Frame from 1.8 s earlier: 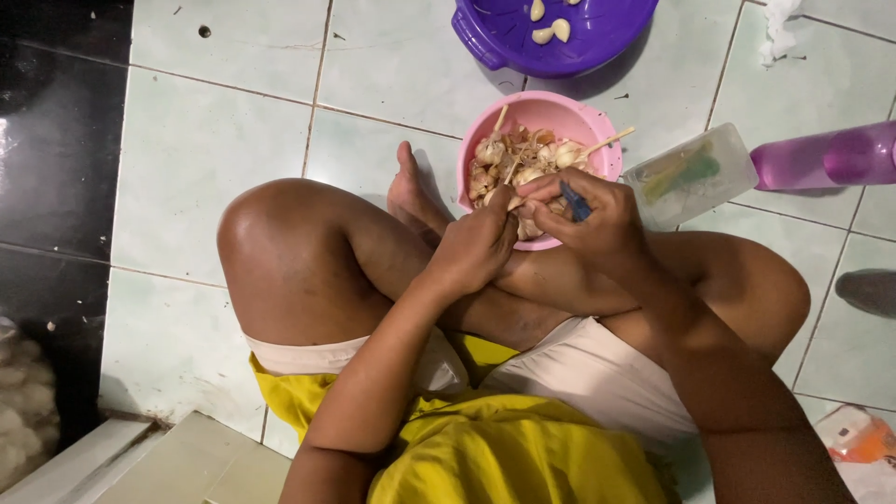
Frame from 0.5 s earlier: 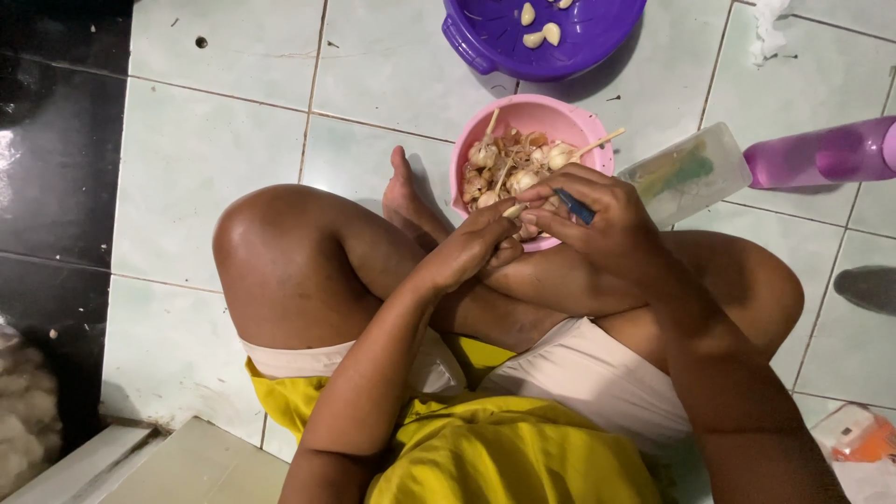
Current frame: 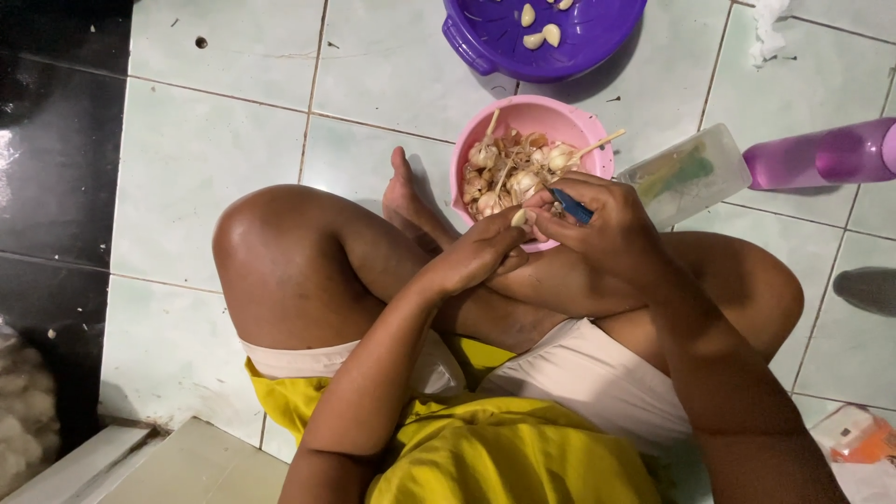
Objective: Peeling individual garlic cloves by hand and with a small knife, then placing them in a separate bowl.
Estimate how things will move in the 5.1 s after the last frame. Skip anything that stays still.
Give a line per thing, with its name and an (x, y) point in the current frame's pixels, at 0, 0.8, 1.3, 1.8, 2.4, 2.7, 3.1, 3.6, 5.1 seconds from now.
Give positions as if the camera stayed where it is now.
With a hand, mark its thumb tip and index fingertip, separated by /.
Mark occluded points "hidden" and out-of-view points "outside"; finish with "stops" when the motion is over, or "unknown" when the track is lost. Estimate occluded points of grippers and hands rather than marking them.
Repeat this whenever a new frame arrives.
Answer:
blue utility knife: (573, 207) (584, 214) (579, 227) (571, 224) (597, 172) (603, 172) (561, 220) (602, 158) (543, 150)
small garlic clove: (521, 218) (521, 233) (531, 226) (523, 226) (524, 226) (525, 230) (523, 237) hidden hidden
left hand: (525, 230)/(538, 238) (518, 242)/(549, 245) (527, 227)/(536, 215) (515, 235)/(526, 236) (521, 238)/(527, 246) (520, 241)/(523, 247) (513, 248)/(514, 251) (503, 238)/(506, 234) (506, 237)/(502, 226)
right hand: (538, 218)/(535, 209) (529, 247)/(522, 239) (537, 228)/(544, 209) (535, 223)/(539, 218) (568, 174)/(560, 151) (561, 181)/(554, 159) (532, 245)/(535, 233) (573, 171)/(567, 130) (816, 135)/(864, 99)

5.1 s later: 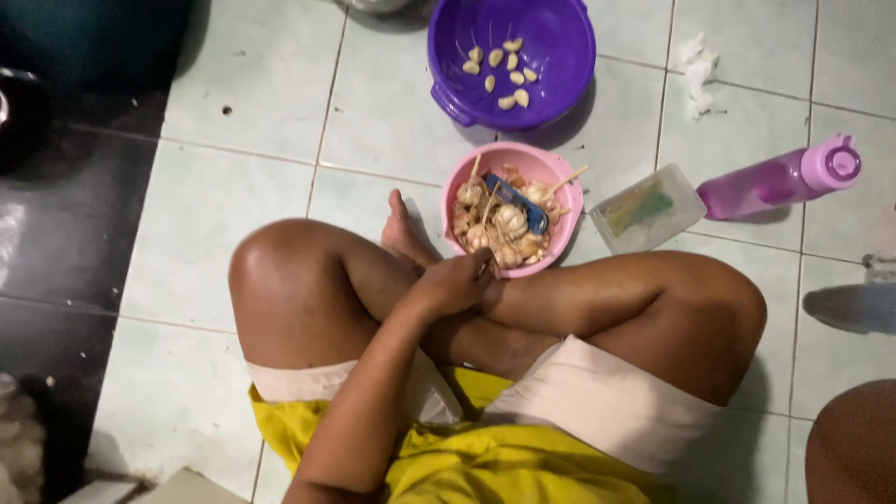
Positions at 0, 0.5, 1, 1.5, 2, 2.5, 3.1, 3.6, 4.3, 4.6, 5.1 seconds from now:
blue utility knife: (517, 203) (517, 203) (520, 199) (532, 171) (525, 211) (483, 209) (526, 189) (545, 214) (527, 241) (528, 244) (548, 220)
small slender garlic clove: hidden hidden hidden hidden hidden hidden hidden (516, 233) (492, 244) (488, 245) (484, 246)
left hand: (494, 272)/(492, 266) (496, 268)/(491, 264) (491, 273)/(484, 268) (484, 272)/(474, 260) (479, 274)/(472, 257) (484, 284)/(477, 265) (488, 279)/(480, 265) (492, 276)/(485, 270) (496, 262)/(487, 248) (494, 261)/(491, 247) (494, 253)/(494, 245)

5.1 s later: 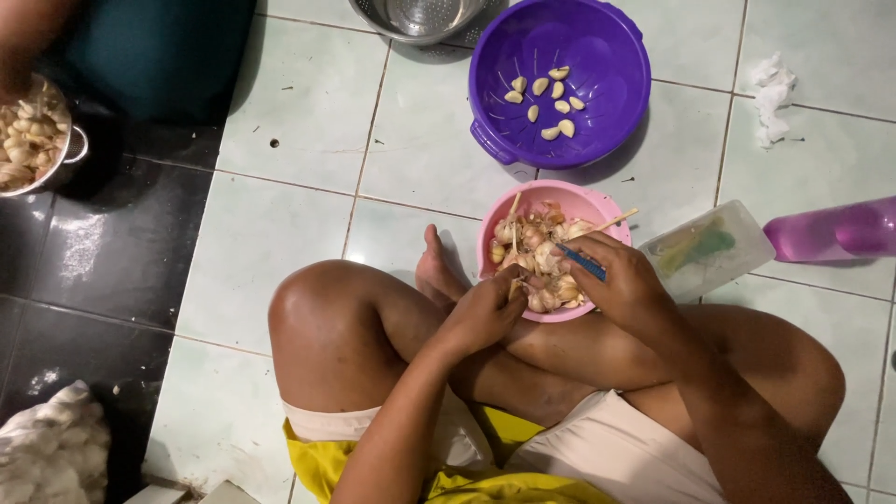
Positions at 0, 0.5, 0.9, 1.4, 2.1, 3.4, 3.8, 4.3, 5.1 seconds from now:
blue utility knife: (585, 263) (571, 296) (558, 299) (551, 300) (554, 298) (573, 301) (583, 294) (563, 308) (584, 290)
small slender garlic clove: (515, 287) (518, 282) (517, 282) hidden hidden (536, 305) (536, 305) (529, 287) (534, 296)
left hand: (525, 297)/(526, 285) (526, 292)/(526, 277) (525, 295)/(526, 275) (521, 300)/(521, 281) (534, 302)/(529, 284) (537, 313)/(534, 246) (533, 314)/(530, 241) (531, 300)/(522, 236) (529, 307)/(526, 243)
right hand: (568, 272)/(560, 258) (552, 293)/(524, 271) (533, 301)/(514, 277) (533, 305)/(520, 283) (536, 299)/(526, 282) (538, 295)/(534, 299) (541, 303)/(539, 300) (537, 296)/(529, 290) (537, 300)/(538, 280)

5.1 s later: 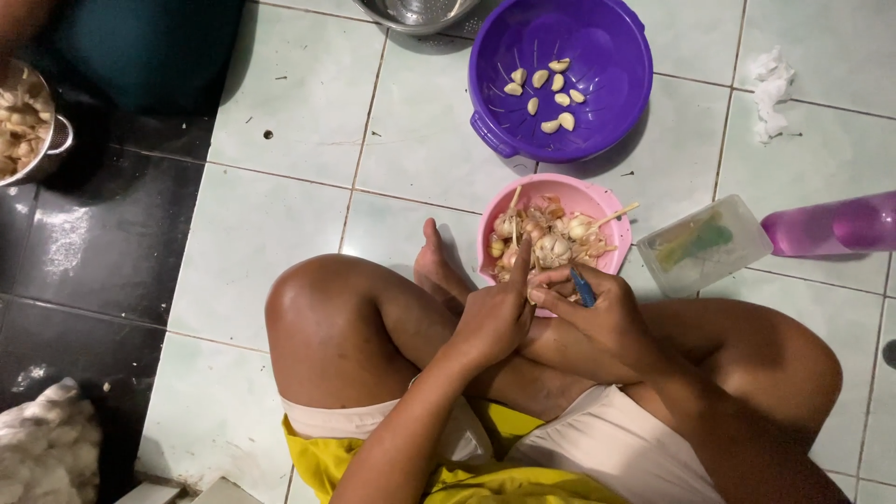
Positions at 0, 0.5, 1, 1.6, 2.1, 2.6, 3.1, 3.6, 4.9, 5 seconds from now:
blue utility knife: (582, 287) (563, 313) (570, 314) (589, 289) (580, 287) (577, 297) (575, 290) (581, 301) (599, 269) (577, 298)
small slender garlic clove: (532, 293) (525, 274) (526, 293) (531, 300) (530, 305) (532, 310) (530, 298) (530, 307) stops
left hand: (526, 303)/(523, 239) (531, 296)/(526, 239) (533, 307)/(541, 273) (528, 315)/(529, 316) (532, 320)/(519, 326) (529, 331)/(518, 336) (529, 310)/(538, 302) (529, 315)/(533, 321) (542, 315)/(543, 322) (538, 321)/(533, 325)
right hand: (535, 296)/(536, 276) (530, 291)/(525, 284) (539, 300)/(539, 301) (542, 306)/(540, 273) (539, 307)/(534, 281) (544, 311)/(537, 305) (543, 301)/(544, 294) (543, 311)/(541, 305) (555, 276)/(562, 269) (539, 312)/(537, 297)

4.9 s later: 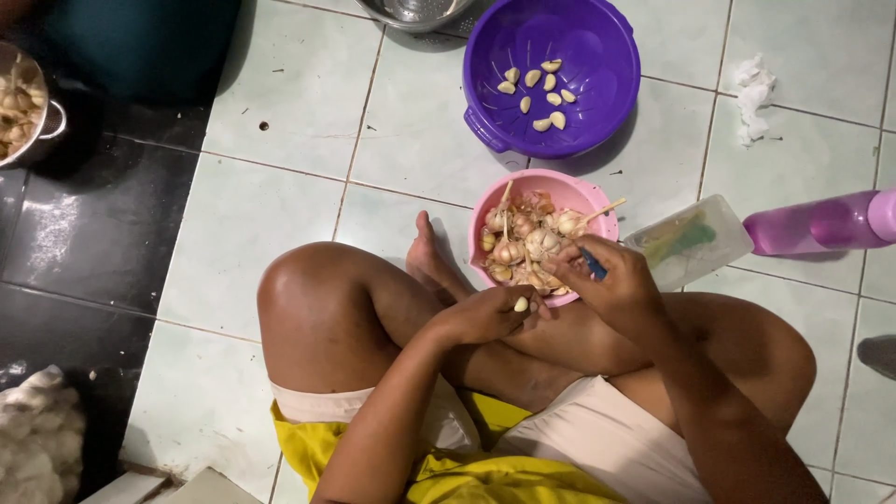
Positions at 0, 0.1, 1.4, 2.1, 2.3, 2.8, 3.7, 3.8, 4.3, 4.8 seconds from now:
blue utility knife: (592, 263) (571, 292) (560, 245) (603, 237) (601, 233) (532, 249) (501, 243) (502, 240) (585, 261) (592, 282)
small slender garlic clove: (521, 304) (526, 303) hidden (588, 251) (590, 248) (503, 101) stops
large yellowish garlic clove: (487, 241) (487, 241) (487, 241) (487, 241) (487, 241) (487, 241) (512, 243) (515, 243) (535, 245) (535, 277)
left hand: (536, 310)/(537, 317) (531, 316)/(526, 319) (529, 321)/(529, 316) (526, 315)/(526, 310) (524, 316)/(525, 311) (524, 320)/(524, 311) (521, 326)/(519, 320) (519, 325)/(517, 317) (514, 307)/(511, 301) (520, 299)/(521, 295)
right hand: (550, 270)/(556, 263) (533, 304)/(531, 290) (557, 253)/(547, 240) (588, 245)/(601, 253) (588, 233)/(602, 246) (525, 255)/(519, 244) (479, 242)/(478, 221) (477, 238)/(479, 220) (546, 251)/(532, 230) (551, 275)/(531, 265)

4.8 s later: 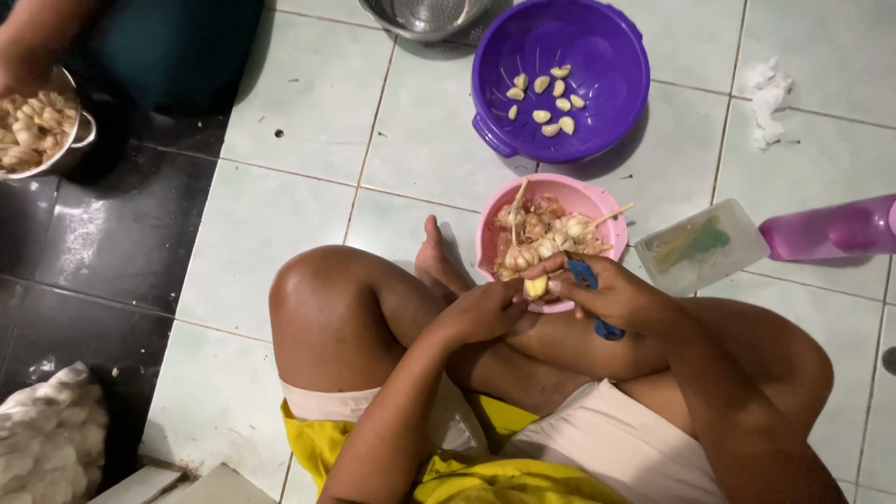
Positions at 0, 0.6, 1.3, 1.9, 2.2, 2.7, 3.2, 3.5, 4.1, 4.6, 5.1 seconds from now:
blue utility knife: (592, 291) (570, 286) (566, 290) (548, 291) (551, 292) (572, 287) (580, 282) (605, 272) (609, 287) (569, 277) (581, 282)
large yellowish garlic clove: (536, 286) (530, 287) (531, 291) (527, 294) (529, 293) (537, 296) (545, 289) (570, 287) (559, 270) (524, 277) (522, 294)
left hand: (522, 308)/(523, 304) (527, 311)/(523, 283) (524, 312)/(520, 282) (520, 311)/(515, 290) (523, 308)/(522, 287) (519, 309)/(535, 302) (519, 310)/(537, 296) (514, 308)/(527, 291) (542, 310)/(532, 252) (527, 296)/(535, 272) (533, 309)/(532, 301)
right hand: (553, 284)/(533, 274) (531, 305)/(528, 272) (543, 307)/(538, 279) (536, 304)/(532, 279) (542, 305)/(535, 278) (551, 294)/(533, 284) (548, 300)/(546, 284) (579, 283)/(569, 274) (573, 271)/(568, 252) (534, 285)/(535, 268) (554, 279)/(541, 268)

